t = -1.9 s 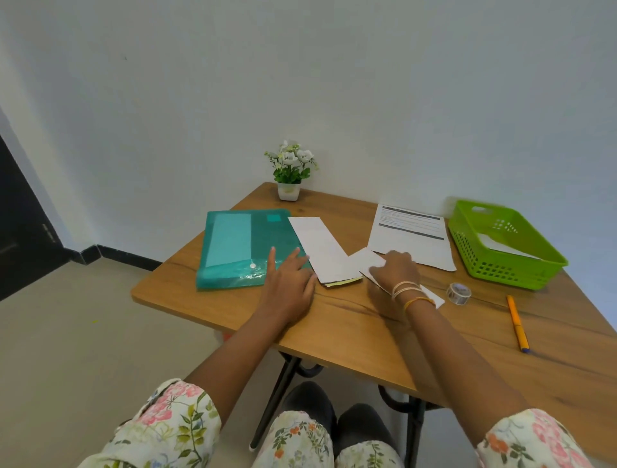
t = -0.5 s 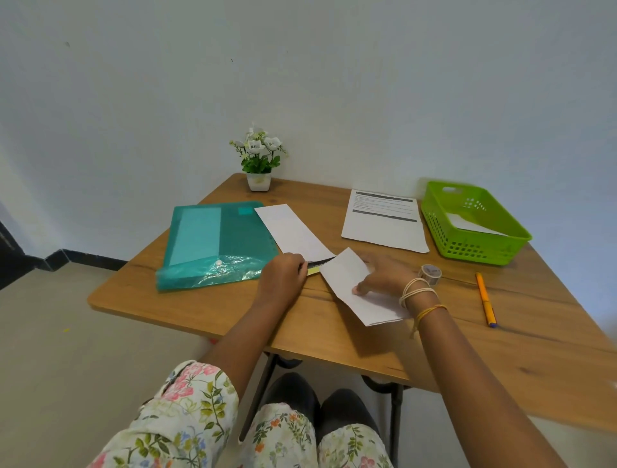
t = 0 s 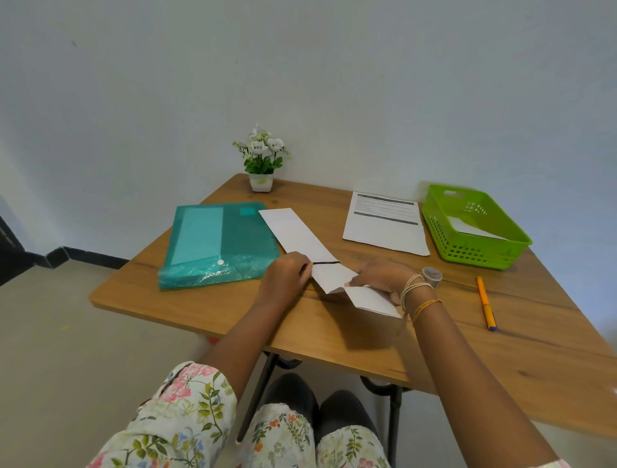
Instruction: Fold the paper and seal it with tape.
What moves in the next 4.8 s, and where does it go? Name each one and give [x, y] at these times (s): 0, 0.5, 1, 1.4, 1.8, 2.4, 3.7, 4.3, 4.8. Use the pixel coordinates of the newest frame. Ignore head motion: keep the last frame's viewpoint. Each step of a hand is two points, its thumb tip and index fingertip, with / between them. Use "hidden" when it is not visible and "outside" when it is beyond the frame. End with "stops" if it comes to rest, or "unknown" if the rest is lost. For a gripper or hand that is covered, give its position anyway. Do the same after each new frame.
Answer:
folded white paper: [355, 290] [345, 292] [338, 277] [331, 276] [329, 274] hidden hidden hidden hidden
long white envelope: [296, 237] [300, 237] [300, 237] [303, 236] [305, 235] [307, 237] stops
left hand: [309, 263]/[308, 265] [310, 263]/[310, 263] [310, 265]/[310, 266] [311, 264]/[310, 263] [308, 263]/[308, 262] [313, 266]/[314, 263] [313, 265]/[312, 268] [315, 271]/[318, 267] [317, 280]/[319, 263]
right hand: [344, 284]/[352, 283] [333, 271]/[346, 268] [346, 272]/[344, 269] [332, 265]/[333, 261] [334, 284]/[331, 265] [327, 266]/[334, 262] [336, 271]/[337, 269] [336, 269]/[337, 267] [328, 282]/[321, 266]

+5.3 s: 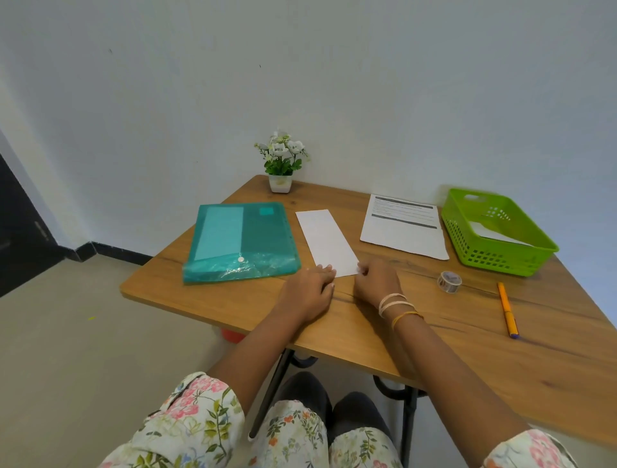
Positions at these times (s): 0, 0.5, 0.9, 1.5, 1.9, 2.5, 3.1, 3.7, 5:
long white envelope: [326, 241] [330, 243] [333, 244] [338, 250] [346, 270] [366, 283] stops
small patterned tape roll: [449, 282] [449, 282] [449, 282] [449, 282] [449, 282] [449, 282] [417, 259] [366, 277] [355, 278]
left hand: [333, 280]/[335, 264] [336, 281]/[332, 263] [341, 276]/[331, 269] [299, 255]/[303, 249] [293, 265]/[285, 257] [338, 279]/[321, 271] [358, 282]/[356, 273] [361, 283]/[362, 266] [361, 283]/[357, 269]
right hand: [361, 274]/[358, 270] [359, 263]/[363, 265] [357, 269]/[358, 268] [354, 244]/[358, 245] [380, 286]/[401, 272] [424, 288]/[418, 292] [418, 260]/[413, 262] [373, 271]/[365, 278] [362, 278]/[363, 276]

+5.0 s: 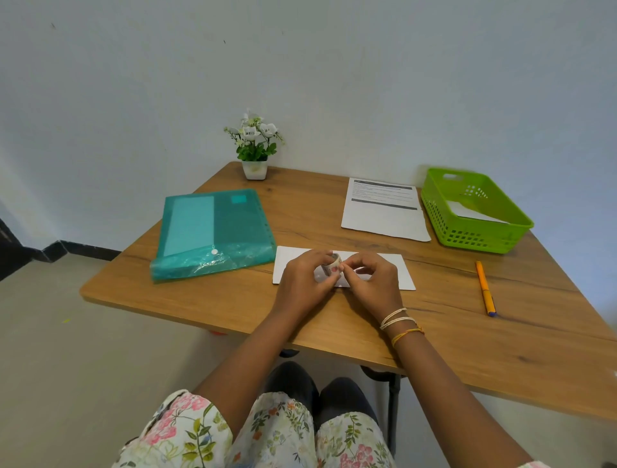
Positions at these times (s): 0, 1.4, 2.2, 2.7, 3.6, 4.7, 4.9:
small patterned tape roll: [333, 266] [330, 270] [332, 267] [332, 268] [426, 278] [447, 303] [447, 303]
small piece of patterned tape: hidden hidden hidden [342, 265] [431, 249] [398, 259] [398, 259]
left hand: [339, 271]/[335, 257] [340, 273]/[334, 256] [337, 272]/[330, 259] [337, 270]/[326, 258] [440, 291]/[422, 272] [381, 281]/[366, 254] [381, 281]/[366, 254]
right hand: [340, 265]/[342, 264] [337, 270]/[338, 266] [340, 267]/[344, 259] [347, 263]/[346, 261] [440, 252]/[437, 245] [398, 258]/[398, 256] [398, 257]/[397, 255]

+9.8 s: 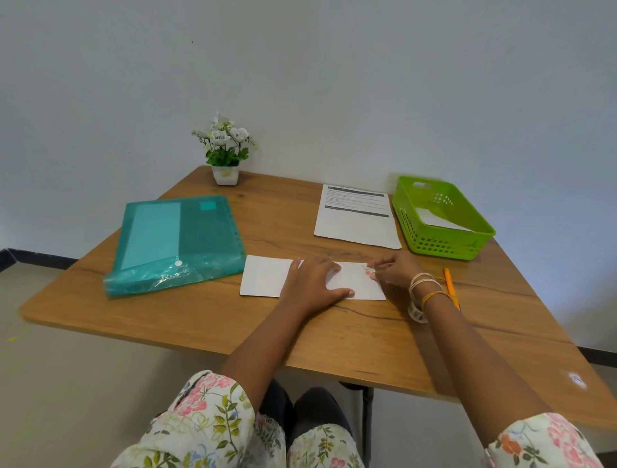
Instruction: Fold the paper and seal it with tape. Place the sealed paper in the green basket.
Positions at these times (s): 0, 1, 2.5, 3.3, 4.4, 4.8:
long white envelope: [311, 277] [310, 278] [397, 212] [438, 213] [443, 221] [443, 221]
small piece of patterned tape: [369, 272] [369, 269] [382, 179] hidden hidden hidden
left hand: [352, 289]/[338, 265] [337, 292]/[318, 256] [390, 243]/[388, 236] [433, 222]/[420, 219] [315, 248]/[313, 237] [312, 246]/[302, 235]
right hand: [370, 276]/[369, 267] [354, 303]/[368, 278] [414, 225]/[411, 233] [456, 218]/[462, 215] [349, 245]/[347, 237] [324, 236]/[335, 229]

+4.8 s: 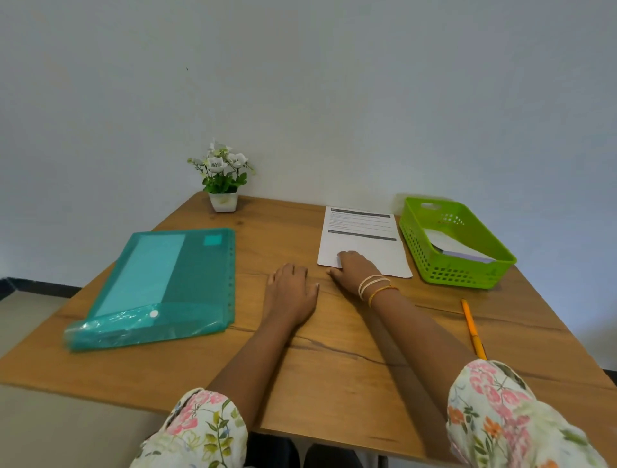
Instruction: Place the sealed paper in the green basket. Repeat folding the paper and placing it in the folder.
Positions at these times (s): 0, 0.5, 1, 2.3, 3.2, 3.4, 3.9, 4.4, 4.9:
printed sheet with dark bars: [362, 239] [361, 240] [316, 257] [319, 301] [323, 304] [321, 305] [328, 307] [323, 309] [314, 315]
left hand: [315, 279]/[304, 267] [315, 278]/[304, 268] [277, 260]/[290, 267] [256, 300]/[255, 292] [274, 299]/[268, 286] [272, 303]/[265, 283] [270, 299]/[273, 282] [285, 307]/[279, 290] [286, 314]/[276, 294]
right hand: [328, 267]/[340, 258] [349, 260]/[346, 255] [367, 284]/[357, 278] [296, 326]/[301, 309] [303, 320]/[303, 304] [304, 323]/[303, 320] [288, 329]/[295, 301] [323, 327]/[341, 295] [311, 337]/[320, 329]

